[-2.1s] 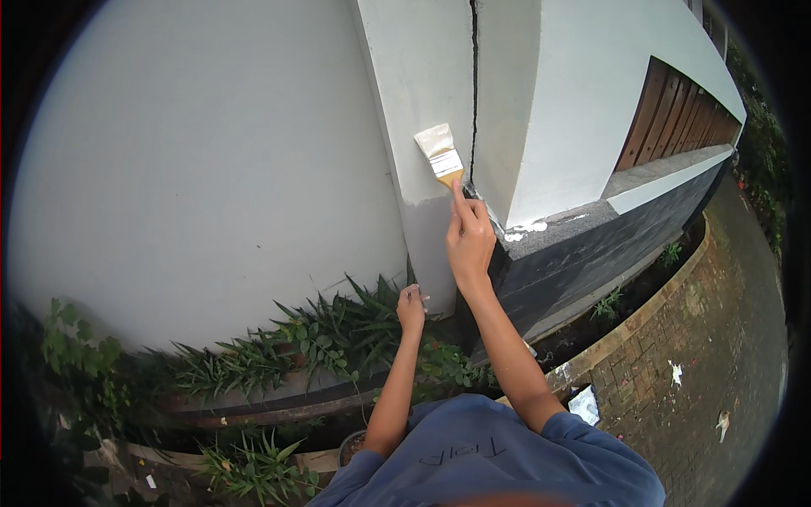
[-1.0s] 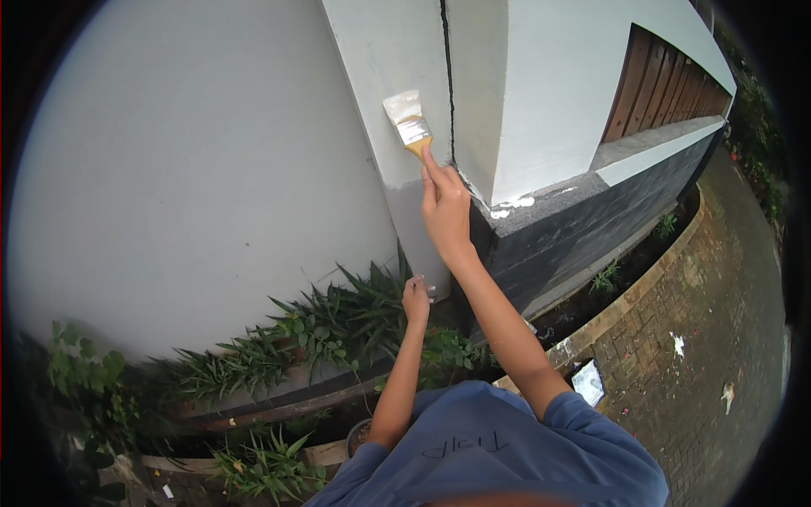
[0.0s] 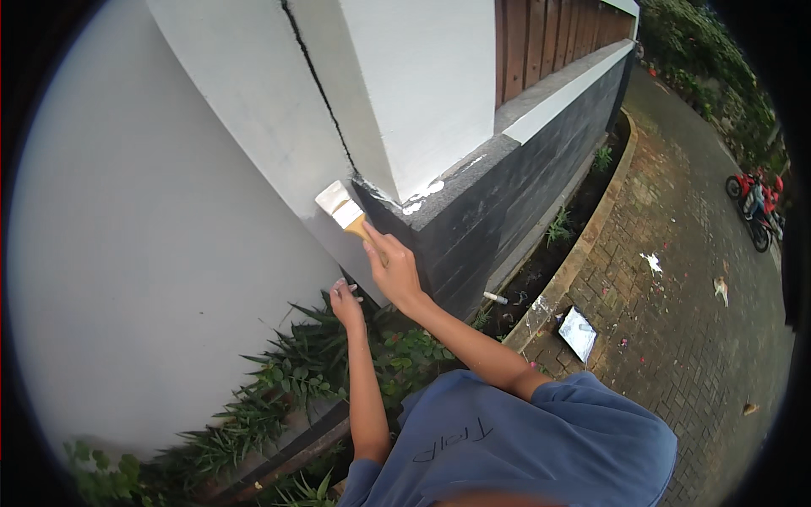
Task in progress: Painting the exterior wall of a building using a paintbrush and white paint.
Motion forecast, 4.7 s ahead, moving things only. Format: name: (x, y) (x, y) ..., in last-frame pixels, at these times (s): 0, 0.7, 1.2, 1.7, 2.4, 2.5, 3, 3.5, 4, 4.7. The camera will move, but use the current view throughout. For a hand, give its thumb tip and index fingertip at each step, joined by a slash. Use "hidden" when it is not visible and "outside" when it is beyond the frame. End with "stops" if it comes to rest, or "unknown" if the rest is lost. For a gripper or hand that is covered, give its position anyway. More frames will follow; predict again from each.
paintbrush with yellow wooden handle: (348, 215) (561, 288) (574, 388) (599, 389) (591, 354) (586, 356) (581, 355) (579, 352) (580, 358) (572, 353)
left hand: (339, 283)/(342, 281) (402, 263)/(397, 251) (408, 252)/(372, 264) (404, 257)/(370, 266) (553, 339)/(550, 335) (572, 333)/(569, 328) (601, 346)/(596, 348) (583, 349)/(578, 351) (582, 338)/(576, 340) (581, 334)/(576, 335)
right hand: (366, 246)/(364, 223) (560, 320)/(546, 316) (570, 391)/(559, 393) (591, 389)/(586, 392) (593, 358)/(591, 364) (588, 359)/(587, 364) (582, 357)/(580, 359) (579, 354)/(578, 357) (582, 359)/(580, 365) (576, 354)/(576, 356)

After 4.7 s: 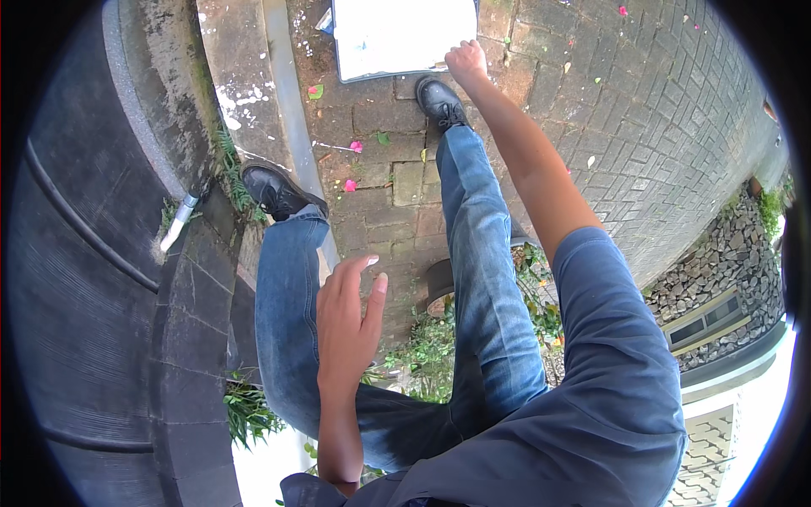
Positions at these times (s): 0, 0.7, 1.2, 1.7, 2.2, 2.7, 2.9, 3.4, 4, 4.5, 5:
paintbrush with yellow wooden handle: (441, 62) (371, 76) (420, 56) (420, 38) (398, 64) (419, 70) (425, 91) (223, 276) outside outside outside
left hand: (383, 281)/(370, 263) (364, 291)/(350, 269) (371, 284)/(357, 261) (375, 280)/(362, 255) (363, 286)/(349, 262) (378, 286)/(361, 259) (398, 276)/(379, 248) (278, 456)/(257, 444) outside outside/(215, 501) (214, 503)/(211, 500)
right hand: (452, 61)/(453, 63) (409, 48)/(413, 45) (427, 42)/(428, 43) (436, 26)/(438, 25) (405, 50)/(407, 49) (429, 69)/(419, 65) (431, 91)/(414, 88) (307, 302)/(281, 280) outside outside outside

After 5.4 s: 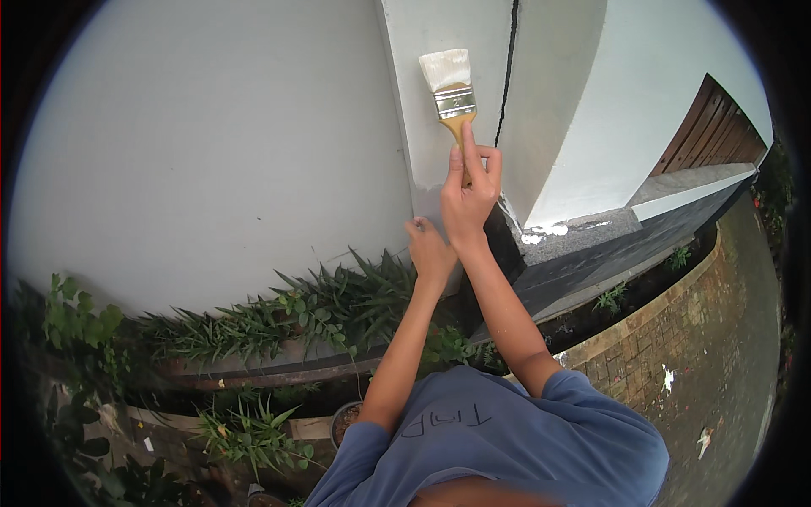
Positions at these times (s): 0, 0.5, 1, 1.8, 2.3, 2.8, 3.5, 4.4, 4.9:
paintbrush with yellow wooden handle: (455, 104) (459, 173) (450, 183) (447, 94) (469, 138) (463, 165) (453, 193) (461, 204) (471, 171)
left hand: (455, 236)/(420, 218) (443, 235)/(418, 214) stops
right hand: (455, 156)/(464, 129) (460, 212)/(466, 189) (455, 222)/(458, 198) (457, 146)/(459, 114) (469, 185)/(478, 158) (468, 210)/(474, 182) (461, 239)/(461, 210) (463, 243)/(467, 219) (469, 213)/(482, 187)

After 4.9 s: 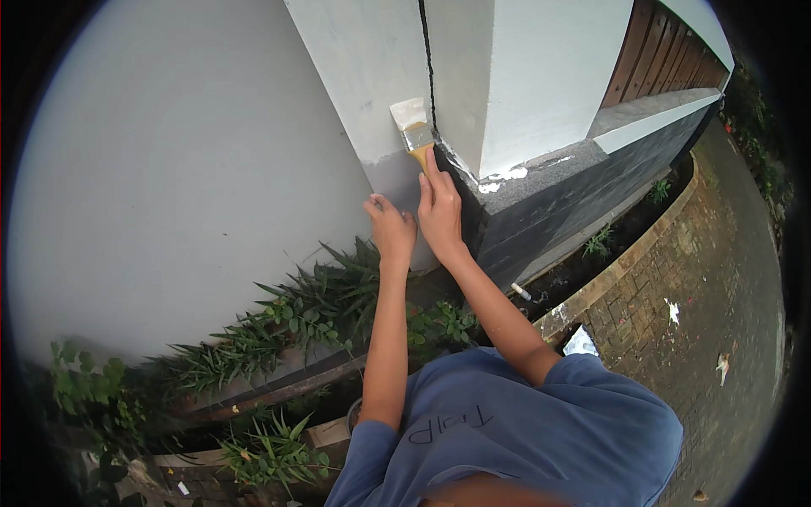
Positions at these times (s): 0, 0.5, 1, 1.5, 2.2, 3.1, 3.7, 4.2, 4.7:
paintbrush with yellow wooden handle: (418, 137) (426, 139) (422, 157) (423, 162) (427, 149) (429, 149) (417, 151) (424, 154) (410, 164)
right hand: (425, 179)/(432, 150) (429, 182)/(437, 155) (428, 198)/(435, 171) (429, 201)/(436, 176) (429, 188)/(435, 165) (427, 195)/(437, 169) (417, 194)/(420, 174) (418, 196)/(424, 176) (415, 205)/(419, 181)

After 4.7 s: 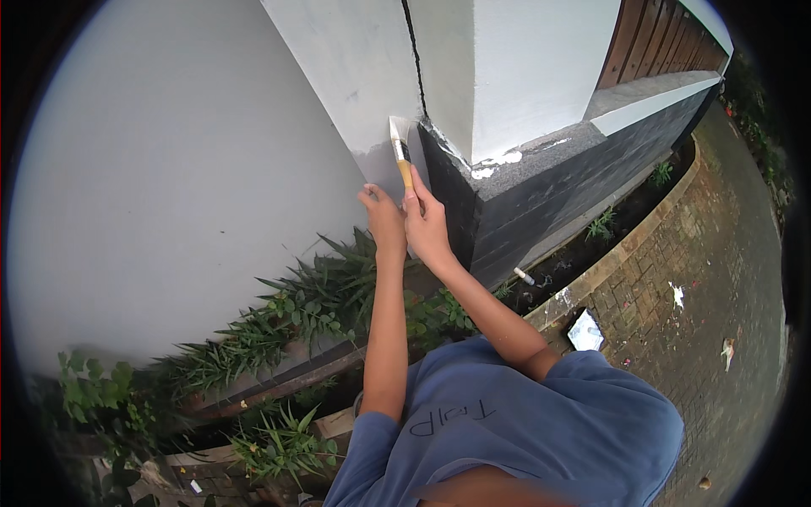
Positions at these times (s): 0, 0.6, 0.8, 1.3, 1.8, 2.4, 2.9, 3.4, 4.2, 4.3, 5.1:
paintbrush with yellow wooden handle: (402, 152) (393, 162) (400, 154) (400, 158) (398, 158) (409, 153) (416, 149) stops
right hand: (408, 193)/(412, 169) (411, 200)/(410, 174) (418, 196)/(417, 168) (418, 197)/(418, 170) (418, 197)/(415, 168) (423, 198)/(424, 168) (427, 197)/(430, 165) stops

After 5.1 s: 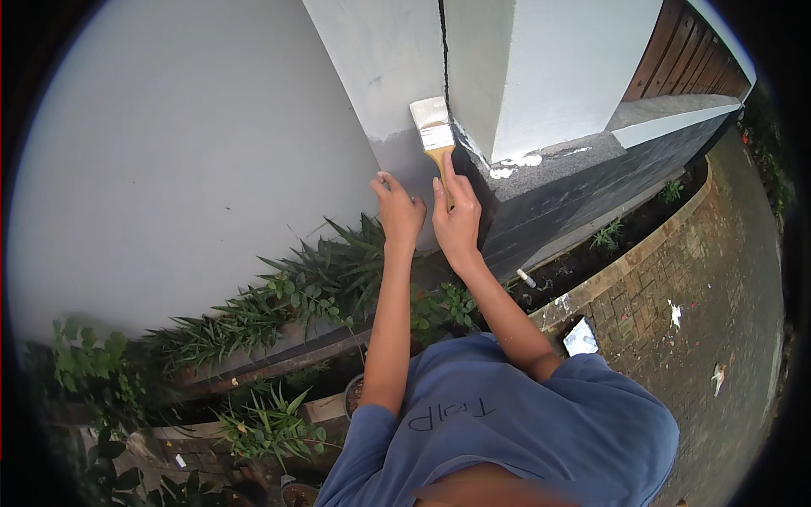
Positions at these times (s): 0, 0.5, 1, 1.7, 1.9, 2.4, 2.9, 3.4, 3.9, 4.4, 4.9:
paintbrush with yellow wooden handle: (436, 137) (415, 147) (415, 149) (424, 155) (402, 104) (402, 79) (407, 118) (396, 64) (406, 87) outside (418, 119)
left hand: (415, 198)/(381, 175) (417, 197)/(380, 173) (414, 198)/(379, 175) (415, 198)/(380, 173) (414, 197)/(381, 174) (417, 196)/(387, 176) (416, 198)/(388, 176) (413, 185)/(378, 163) (392, 147)/(345, 123) (400, 168)/(357, 145) (390, 175)/(352, 150)
right hand: (438, 185)/(447, 154) (434, 192)/(431, 162) (433, 192)/(430, 164) (438, 198)/(438, 167) (423, 161)/(422, 126) (421, 134)/(420, 96) (423, 165)/(422, 133) (414, 115)/(424, 81) (427, 131)/(434, 98) (397, 51)/(408, 17) (435, 162)/(445, 134)

